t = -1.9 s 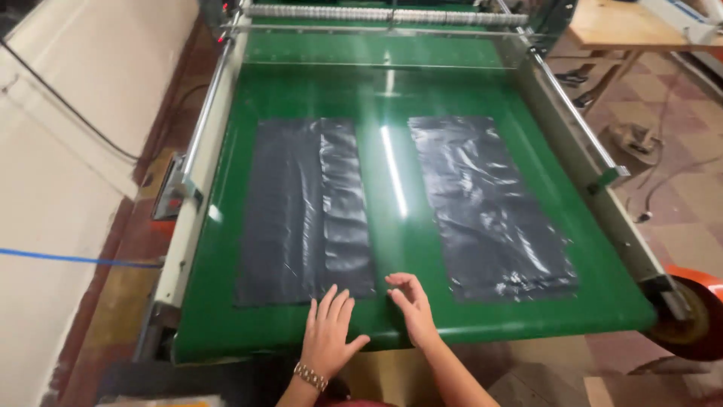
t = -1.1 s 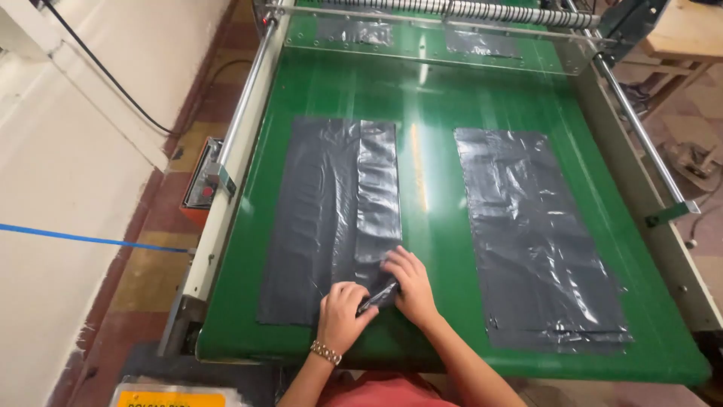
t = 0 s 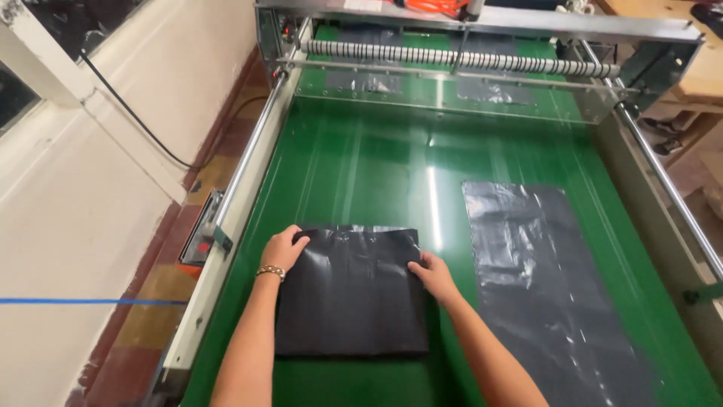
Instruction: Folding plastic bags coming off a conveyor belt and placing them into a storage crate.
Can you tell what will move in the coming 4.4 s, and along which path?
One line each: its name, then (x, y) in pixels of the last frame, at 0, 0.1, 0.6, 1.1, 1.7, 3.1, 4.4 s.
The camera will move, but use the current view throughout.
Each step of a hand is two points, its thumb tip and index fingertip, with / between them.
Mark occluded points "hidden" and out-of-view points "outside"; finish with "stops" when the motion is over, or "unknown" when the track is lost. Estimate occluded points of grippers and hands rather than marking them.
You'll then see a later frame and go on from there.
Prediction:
black plastic bag: (354, 292) (355, 288) (358, 283) (344, 303) (350, 318) (362, 344) (366, 348)
left hand: (309, 240)/(304, 235) (311, 232)/(305, 228) (324, 241)/(313, 230) (270, 260)/(312, 267) (329, 302)/(320, 281) (332, 338)/(319, 343) (601, 387)/(594, 381)
right hand: (408, 267)/(409, 264) (409, 260)/(413, 261) (394, 246)/(402, 229) (399, 294)/(397, 286) (374, 339)/(376, 314) (379, 367)/(379, 358) (662, 375)/(663, 374)

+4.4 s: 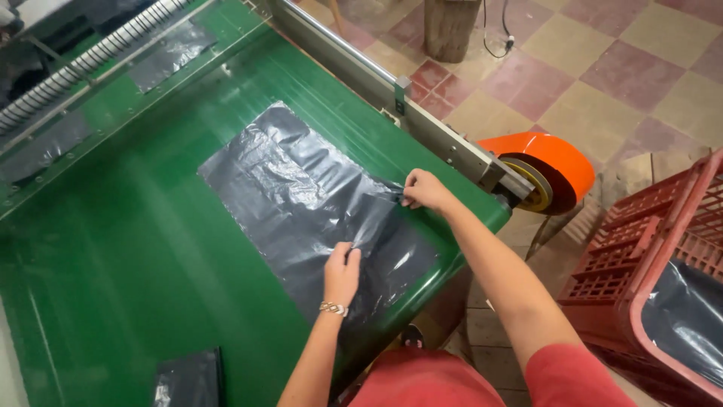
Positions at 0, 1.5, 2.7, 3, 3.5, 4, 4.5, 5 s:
black plastic bag: (316, 213) (311, 221) (303, 220) (303, 224) (318, 230) (324, 238) (322, 224) (315, 240)
left hand: (356, 250)/(355, 247) (304, 232)/(305, 234) (378, 268)/(356, 241) (400, 287)/(378, 253) (320, 362)/(319, 346) (243, 243)/(241, 243) (243, 215)/(226, 213) (227, 247)/(270, 229)
right hand: (401, 194)/(404, 191) (411, 224)/(407, 221) (397, 245)/(425, 233) (397, 243)/(410, 241) (406, 235)/(399, 220) (351, 186)/(351, 186) (313, 173)/(300, 145) (321, 186)/(306, 177)

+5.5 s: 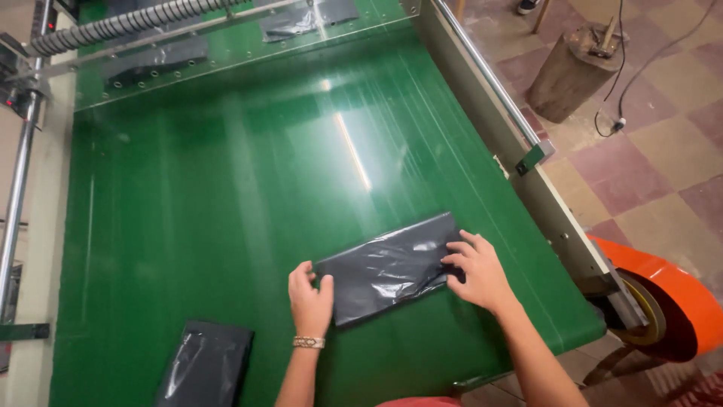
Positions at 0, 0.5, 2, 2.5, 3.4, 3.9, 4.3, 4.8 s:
black plastic bag: (208, 366) (208, 366) (208, 366) (224, 356) (235, 345) (250, 342) (270, 405) outside
black plastic bag: (390, 269) (395, 267) (428, 293) (279, 369) (193, 361) (217, 361) outside outside
left hand: (331, 277)/(312, 263) (385, 298)/(355, 257) (395, 295)/(384, 295) (158, 388)/(148, 381) (146, 373)/(151, 367) (197, 352)/(178, 345) outside outside
right hand: (447, 274)/(443, 261) (397, 259)/(407, 220) (436, 309)/(443, 304) (297, 366)/(293, 348) (211, 353)/(217, 340) (234, 357)/(248, 339) outside outside

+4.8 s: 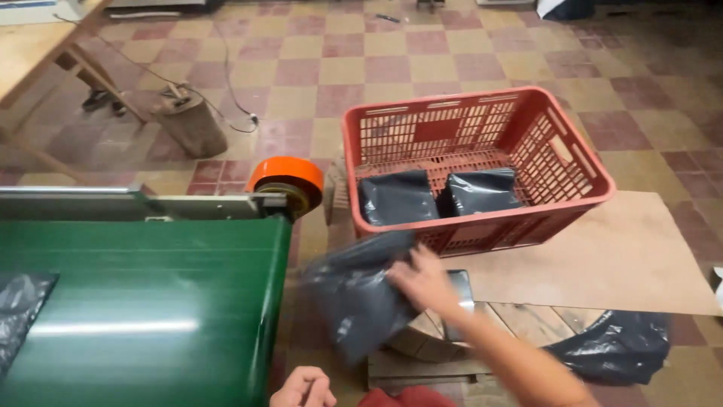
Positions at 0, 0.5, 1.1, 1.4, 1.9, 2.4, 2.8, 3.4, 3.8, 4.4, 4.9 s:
black plastic bag: (359, 298) (481, 192) hidden hidden hidden hidden hidden hidden hidden hidden hidden
black plastic bag: (359, 294) (482, 186) hidden hidden hidden hidden hidden hidden hidden hidden hidden
left hand: (321, 378)/(327, 387) (388, 331)/(391, 338) outside outside outside outside outside outside outside outside outside
right hand: (395, 267)/(398, 254) (500, 183)/(501, 179) outside outside outside outside outside outside outside outside outside

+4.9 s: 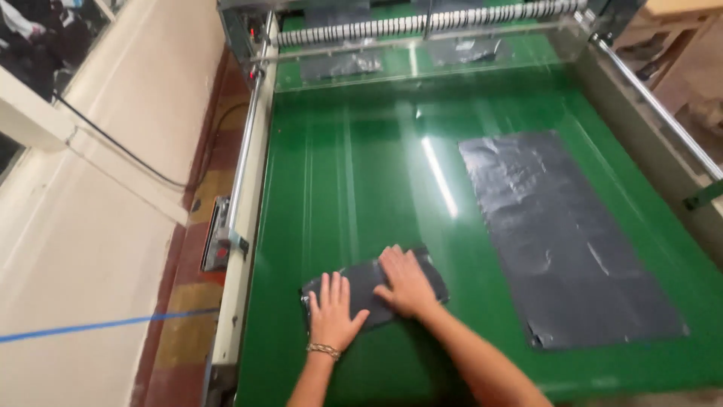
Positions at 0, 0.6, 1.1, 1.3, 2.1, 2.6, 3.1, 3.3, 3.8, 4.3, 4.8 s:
black plastic bag: (371, 292) (386, 312) (386, 299) (387, 306) (382, 300) stops
black plastic bag: (561, 237) (561, 237) (561, 237) (561, 237) (562, 229) (548, 273) (508, 256) (510, 257) (520, 262) (513, 275) (540, 271)
left hand: (367, 314)/(344, 280) (369, 332)/(362, 346) (367, 292)/(355, 297) (409, 297)/(397, 286) (554, 336)/(556, 321) (521, 294)/(507, 288) (461, 209)/(450, 204) (468, 210)/(458, 197) (475, 220)/(497, 226) (454, 259)/(444, 251) (520, 306)/(518, 307)
right hand: (374, 290)/(381, 256) (383, 363)/(368, 353) (437, 319)/(433, 317) (588, 307)/(587, 301) (672, 285)/(684, 266) (671, 314)/(651, 297) (556, 203)/(560, 195) (547, 203)/(555, 181) (570, 215)/(569, 207) (598, 283)/(594, 278) (547, 312)/(532, 286)

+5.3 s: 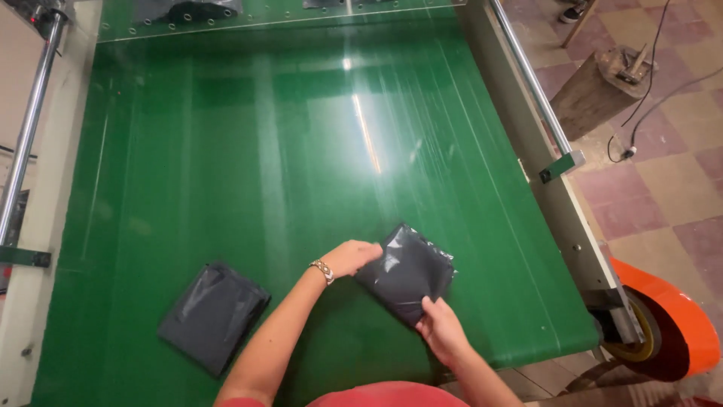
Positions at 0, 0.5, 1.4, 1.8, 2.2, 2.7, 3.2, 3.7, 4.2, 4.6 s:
black plastic bag: (215, 318) (215, 318) (227, 316) (224, 332) (246, 391) outside outside outside outside outside
black plastic bag: (407, 274) (420, 267) (230, 306) (225, 326) (247, 392) outside outside outside outside outside
left hand: (377, 246)/(363, 257) (394, 250)/(383, 248) (200, 295)/(182, 290) (206, 309)/(196, 300) (234, 370)/(225, 342) outside outside outside outside outside
right hand: (422, 298)/(413, 290) (430, 284)/(432, 288) (237, 319)/(251, 307) (222, 326)/(238, 277) outside/(258, 401) outside outside outside outside outside

